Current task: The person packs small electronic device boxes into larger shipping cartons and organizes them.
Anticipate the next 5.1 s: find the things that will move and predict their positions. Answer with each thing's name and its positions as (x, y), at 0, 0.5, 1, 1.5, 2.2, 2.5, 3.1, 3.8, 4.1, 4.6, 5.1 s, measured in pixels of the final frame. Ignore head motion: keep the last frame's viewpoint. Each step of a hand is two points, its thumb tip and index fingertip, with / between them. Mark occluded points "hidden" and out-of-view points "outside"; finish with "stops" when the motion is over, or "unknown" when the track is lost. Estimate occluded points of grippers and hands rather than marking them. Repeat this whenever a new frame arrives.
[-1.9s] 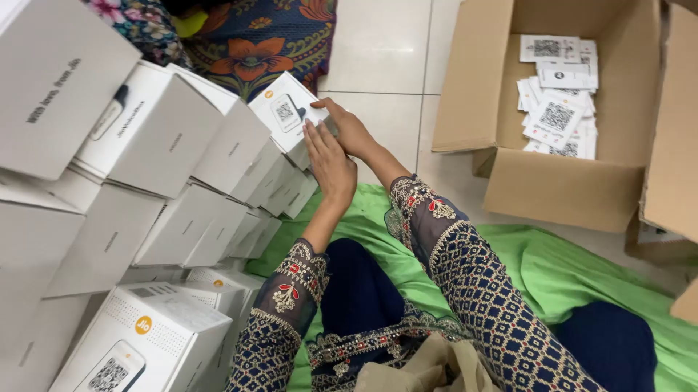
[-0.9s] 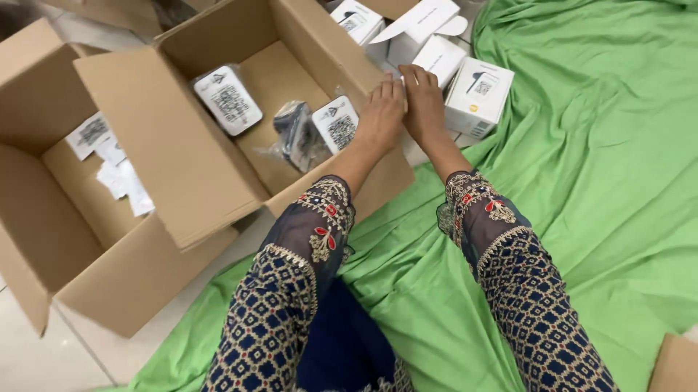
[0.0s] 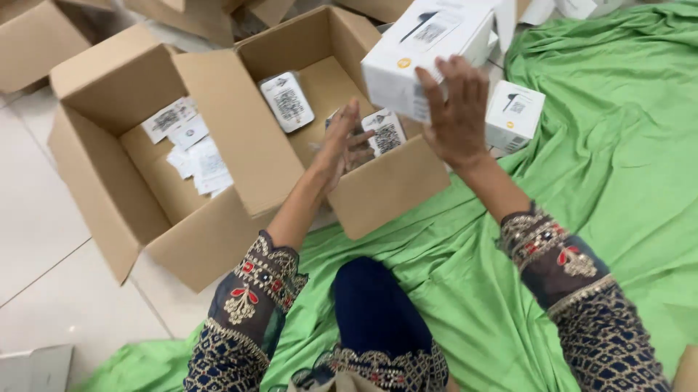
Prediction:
white Jio product box: (429, 54) (222, 270) (233, 320) (204, 331) (260, 271) (259, 268) (252, 271) stops
plastic-wrapped QR speaker device: (336, 138) (336, 138) (336, 138) (336, 138) (336, 138) (336, 138) (336, 138) (346, 118) (348, 123) (278, 174) (262, 241)
left hand: (349, 105)/(354, 106) (187, 252)/(212, 245) (210, 243)/(234, 236) (196, 276)/(210, 273) (227, 264)/(226, 257) (248, 264)/(236, 260) (238, 264)/(232, 276) (353, 143)/(349, 139) (343, 136)/(337, 134) (258, 150)/(261, 156) (242, 227)/(254, 229)
right hand: (428, 108)/(422, 69) (288, 279)/(230, 263) (266, 268)/(255, 271) (158, 244)/(135, 236) (283, 283)/(264, 275) (267, 271)/(257, 267) (261, 271)/(251, 262) (355, 150)/(363, 139) (352, 152)/(365, 117) (303, 196)/(290, 133) (260, 278)/(290, 236)

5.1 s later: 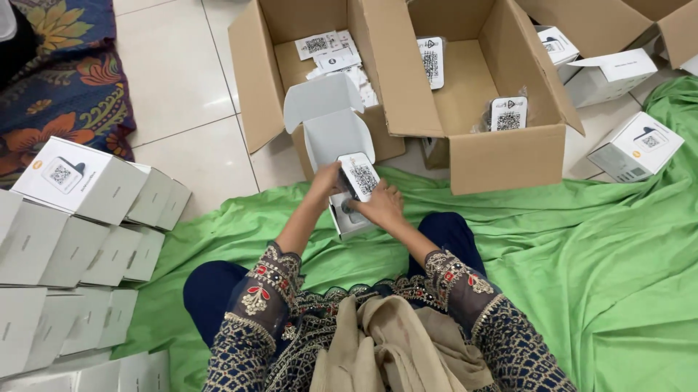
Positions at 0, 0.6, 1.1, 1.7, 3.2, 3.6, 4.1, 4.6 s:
white Jio product box: (349, 205) (351, 190) (348, 185) (347, 183) (342, 186) stops
plastic-wrapped QR speaker device: (358, 177) (353, 188) (348, 187) (351, 193) (345, 192) stops
white QR code card: hidden hidden hidden hidden (342, 80) (332, 75) (334, 115) (341, 150)
left hand: (339, 162)/(345, 170) (337, 185)/(333, 188) (334, 192)/(333, 194) (336, 185)/(335, 182) (336, 65)/(326, 42) (315, 79)/(316, 69) (310, 137)/(318, 124) (319, 159)/(327, 146)
right hand: (346, 207)/(380, 185) (338, 211)/(376, 177) (338, 205)/(363, 172) (343, 188)/(357, 168) (348, 77)/(348, 70) (335, 74)/(338, 64) (351, 120)/(360, 102) (349, 151)/(351, 141)

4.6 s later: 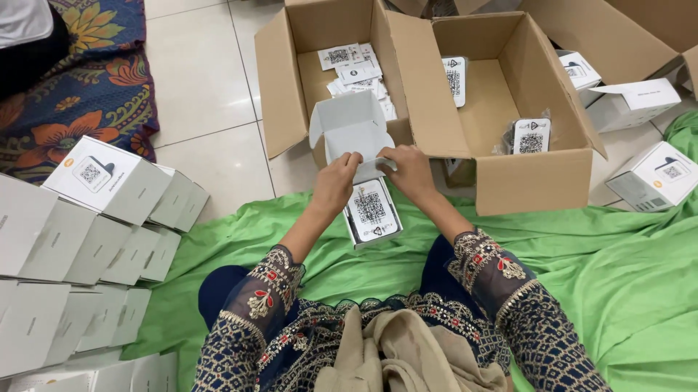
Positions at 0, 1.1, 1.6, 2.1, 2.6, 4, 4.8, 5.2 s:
white QR code card: (371, 166) (371, 170) (366, 179) stops
left hand: (348, 174)/(357, 161) (350, 179)/(357, 172) (349, 180)/(355, 177) (348, 182)/(351, 183) (347, 185)/(351, 186) (355, 188)/(360, 185) (341, 162)/(336, 160) (318, 168)/(338, 168)
right hand: (379, 167)/(381, 157) (376, 174)/(373, 162) (375, 176)/(376, 170) (377, 179)/(374, 178) (381, 180)/(377, 184) (377, 183)/(376, 185) (390, 161)/(397, 149) (408, 140)/(403, 147)

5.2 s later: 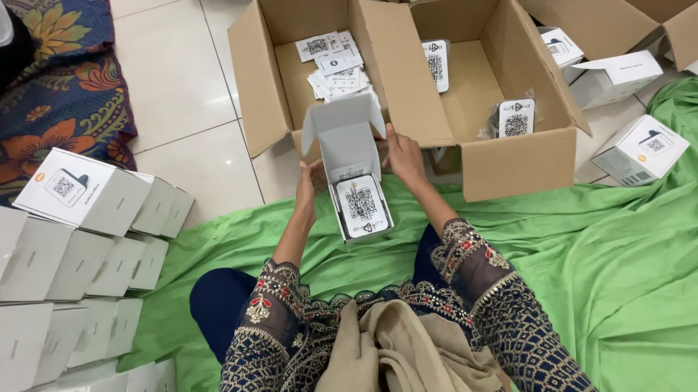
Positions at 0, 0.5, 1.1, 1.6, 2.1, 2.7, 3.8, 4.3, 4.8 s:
white Jio product box: (358, 194) (363, 205) (365, 227) (365, 206) (360, 193) (359, 197) (357, 198) (356, 193) (287, 183)
left hand: (301, 161)/(323, 160) (324, 178)/(335, 184) (349, 221)/(331, 215) (338, 183)/(343, 188) (333, 159)/(341, 167) (344, 191)/(333, 177) (341, 170)/(339, 169) (323, 172)/(329, 179) (243, 170)/(246, 167)
right hand: (391, 127)/(387, 135) (385, 164)/(380, 171) (378, 223)/(392, 195) (374, 177)/(388, 195) (370, 157)/(376, 159) (370, 189)/(368, 174) (352, 167)/(356, 169) (377, 164)/(373, 173) (316, 148)/(307, 150)

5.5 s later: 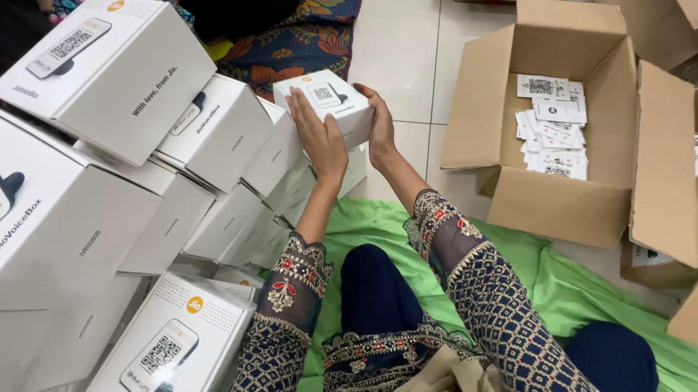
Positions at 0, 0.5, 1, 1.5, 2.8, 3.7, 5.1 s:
white Jio product box: (325, 109) (314, 105) (322, 97) (328, 92) hidden hidden (343, 101)
white Jio product box: hidden hidden hidden hidden outside outside (580, 230)
left hand: (328, 116)/(294, 89) (351, 115)/(334, 99) (362, 101)/(339, 91) (352, 104)/(334, 87) outside outside (544, 206)/(521, 209)
right hand: (372, 99)/(356, 85) (360, 104)/(347, 96) (365, 93)/(356, 87) (358, 96)/(353, 90) outside outside (587, 231)/(602, 230)

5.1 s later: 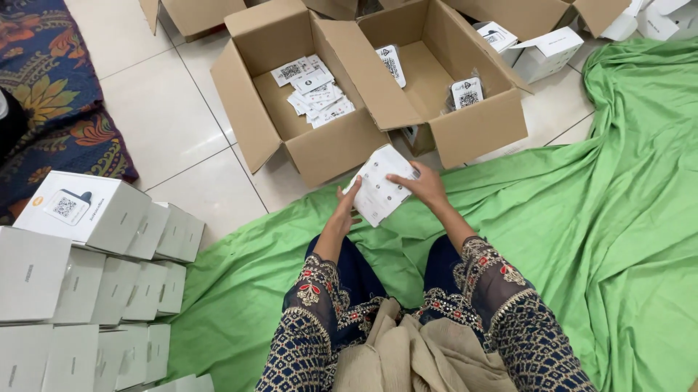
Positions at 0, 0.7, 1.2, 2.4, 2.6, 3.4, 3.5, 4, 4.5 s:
white Jio product box: (381, 185) (375, 202) (384, 221) (387, 222) (386, 221) (382, 210) stops
left hand: (359, 178)/(354, 187) (381, 208)/(367, 169) (364, 229)/(367, 195) (371, 228)/(366, 188) (367, 232)/(365, 195) (373, 197)/(360, 188) (369, 196)/(357, 188) (363, 208)/(352, 197) (358, 226)/(357, 208)
right hand: (388, 182)/(401, 171) (387, 209)/(386, 150) (392, 229)/(388, 200) (391, 212)/(388, 199) (390, 201)/(385, 194) (404, 160)/(392, 153) (406, 150)/(391, 140) (377, 210)/(369, 190) (389, 230)/(374, 199)

